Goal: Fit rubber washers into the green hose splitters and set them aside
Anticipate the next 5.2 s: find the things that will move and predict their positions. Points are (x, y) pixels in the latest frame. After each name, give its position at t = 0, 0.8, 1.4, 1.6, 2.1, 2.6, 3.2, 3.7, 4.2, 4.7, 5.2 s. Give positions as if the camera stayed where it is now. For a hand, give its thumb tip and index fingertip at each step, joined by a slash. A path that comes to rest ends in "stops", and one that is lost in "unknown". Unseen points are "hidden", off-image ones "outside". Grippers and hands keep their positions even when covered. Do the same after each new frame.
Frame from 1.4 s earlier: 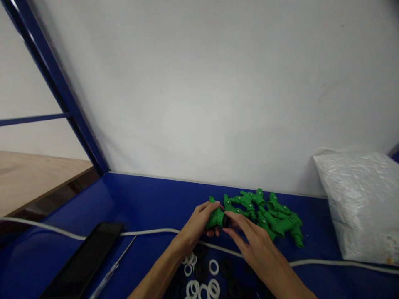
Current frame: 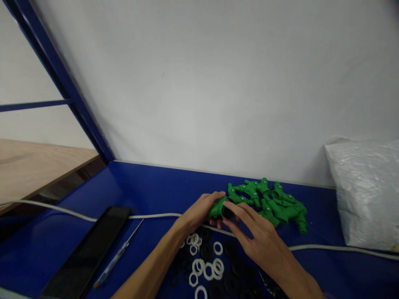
left hand: (226, 192)/(228, 209) (226, 191)/(229, 207) (226, 191)/(229, 204) (225, 190)/(228, 204) (225, 190)/(228, 204) (226, 190)/(228, 202) stops
right hand: (230, 220)/(223, 204) (229, 219)/(227, 206) (227, 217)/(229, 208) (227, 219)/(226, 205) (226, 217)/(227, 209) (226, 215)/(230, 213) (226, 217)/(229, 205) (227, 216)/(230, 205) (227, 213)/(230, 207) stops

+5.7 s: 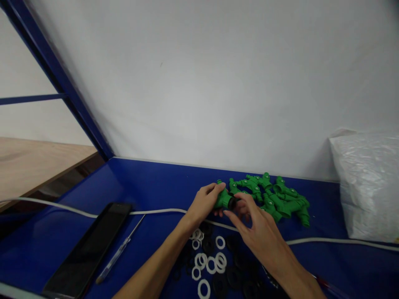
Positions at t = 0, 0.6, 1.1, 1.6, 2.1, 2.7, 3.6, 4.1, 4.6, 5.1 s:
green Y-shaped hose splitter: (224, 199) (219, 195) (207, 189) (210, 191) (208, 191) (213, 192) (224, 202) (224, 200) (224, 200) (221, 197)
black threaded collar: (233, 203) (229, 198) (213, 181) (216, 184) (214, 183) (220, 187) (231, 201) (230, 201) (230, 201) (226, 199)
small white rubber washer: hidden hidden hidden hidden (201, 258) (224, 217) (233, 201) (231, 200) (232, 199) (228, 197)
left hand: (226, 184)/(227, 196) (220, 178)/(225, 190) (209, 175)/(218, 180) (211, 176)/(218, 183) (210, 175)/(218, 182) (214, 177)/(223, 184) (230, 184)/(236, 199) (229, 185)/(231, 191) (228, 185)/(227, 186) (226, 183)/(225, 183)
right hand: (227, 210)/(230, 200) (229, 208)/(234, 217) (221, 245)/(216, 241) (207, 278)/(197, 266) (205, 262)/(200, 260) (224, 217)/(222, 220) (239, 205)/(232, 204) (236, 205)/(231, 205) (233, 210)/(227, 207) (232, 211)/(225, 200)

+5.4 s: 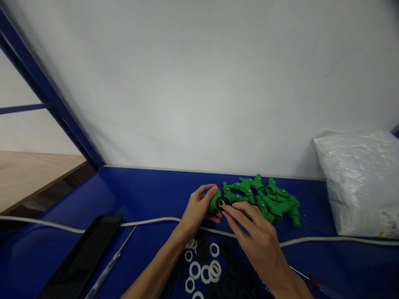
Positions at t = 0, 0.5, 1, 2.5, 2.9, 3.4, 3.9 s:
green Y-shaped hose splitter: (215, 202) (216, 202) (218, 202) (224, 203) (222, 204) (215, 200) (215, 196)
black threaded collar: (221, 203) (222, 204) (221, 206) (224, 206) (231, 202) (223, 199) (223, 199)
small white rubber washer: (221, 203) (222, 204) (221, 206) hidden (231, 202) (222, 200) hidden
left hand: (218, 188)/(218, 187) (219, 188)/(219, 187) (221, 190)/(223, 191) (228, 203)/(234, 188) (224, 191)/(234, 192) (216, 189)/(225, 185) (212, 186)/(217, 181)
right hand: (231, 215)/(221, 209) (232, 216)/(219, 209) (226, 215)/(222, 208) (230, 213)/(223, 199) (230, 210)/(226, 196) (235, 212)/(227, 202) (229, 214)/(221, 199)

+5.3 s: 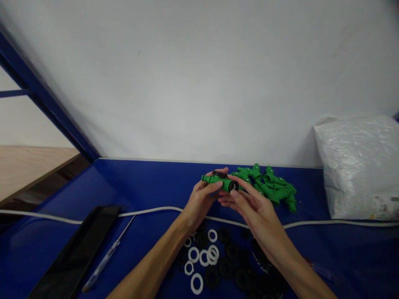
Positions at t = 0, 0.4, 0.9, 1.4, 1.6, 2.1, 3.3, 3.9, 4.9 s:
left hand: (222, 182)/(225, 172) (220, 179)/(221, 178) (224, 182)/(222, 178) (225, 184)/(221, 180) (223, 182)/(223, 182) (226, 182)/(218, 173) (224, 182)/(223, 179) (224, 182)/(222, 179) (222, 179)/(220, 183)

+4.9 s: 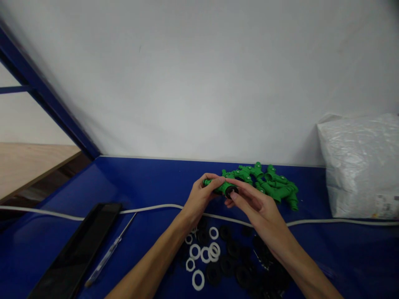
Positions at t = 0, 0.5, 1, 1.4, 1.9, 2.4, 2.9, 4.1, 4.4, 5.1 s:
green Y-shaped hose splitter: (223, 186) (223, 185) (223, 185) (225, 184) (229, 179) (230, 181) (220, 177) (141, 174) stops
black threaded collar: (232, 192) (233, 192) (233, 192) (233, 191) (239, 188) (244, 188) (226, 185) (148, 177) stops
green Y-shaped hose splitter: hidden hidden hidden hidden hidden hidden hidden (255, 203) (255, 203) (247, 199)
left hand: (224, 177)/(221, 181) (225, 181)/(221, 181) (226, 181)/(221, 180) (223, 177)/(221, 181) (226, 185)/(223, 174) (216, 170)/(223, 174) (219, 177)/(222, 178) (160, 261)/(164, 264) (162, 268)/(151, 290) (173, 256)/(157, 284)
right hand: (231, 192)/(224, 180) (231, 192)/(225, 180) (232, 191)/(225, 180) (232, 190)/(229, 179) (238, 185)/(235, 181) (232, 191)/(241, 182) (228, 193)/(228, 180) (256, 175)/(252, 187) (258, 171)/(253, 176) (245, 199)/(240, 196)

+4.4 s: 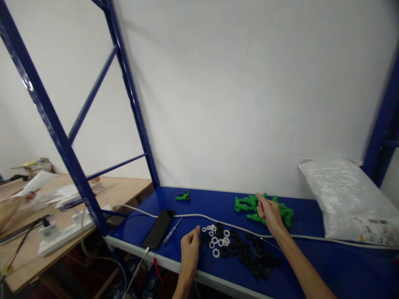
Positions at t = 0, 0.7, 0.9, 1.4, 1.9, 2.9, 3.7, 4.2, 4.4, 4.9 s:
green Y-shaped hose splitter: (256, 218) (253, 216) (252, 216) (234, 208) (233, 204) (219, 198) (228, 201) (227, 202) (227, 201) (229, 203)
left hand: (199, 225)/(193, 243) (203, 225)/(195, 243) (204, 225)/(195, 244) (208, 211)/(206, 227) (232, 212)/(233, 198) (220, 188)/(223, 198) (228, 196)/(228, 196) (232, 201)/(226, 201) (231, 200)/(228, 201) (232, 205)/(229, 204)
right hand: (253, 193)/(253, 198) (252, 217)/(248, 214) (253, 219)/(248, 218) (237, 200)/(236, 201) (234, 197)/(234, 198) (249, 238)/(245, 237) (236, 204)/(236, 205) (237, 197)/(236, 197) (237, 198)/(236, 199) (237, 200)/(235, 199)

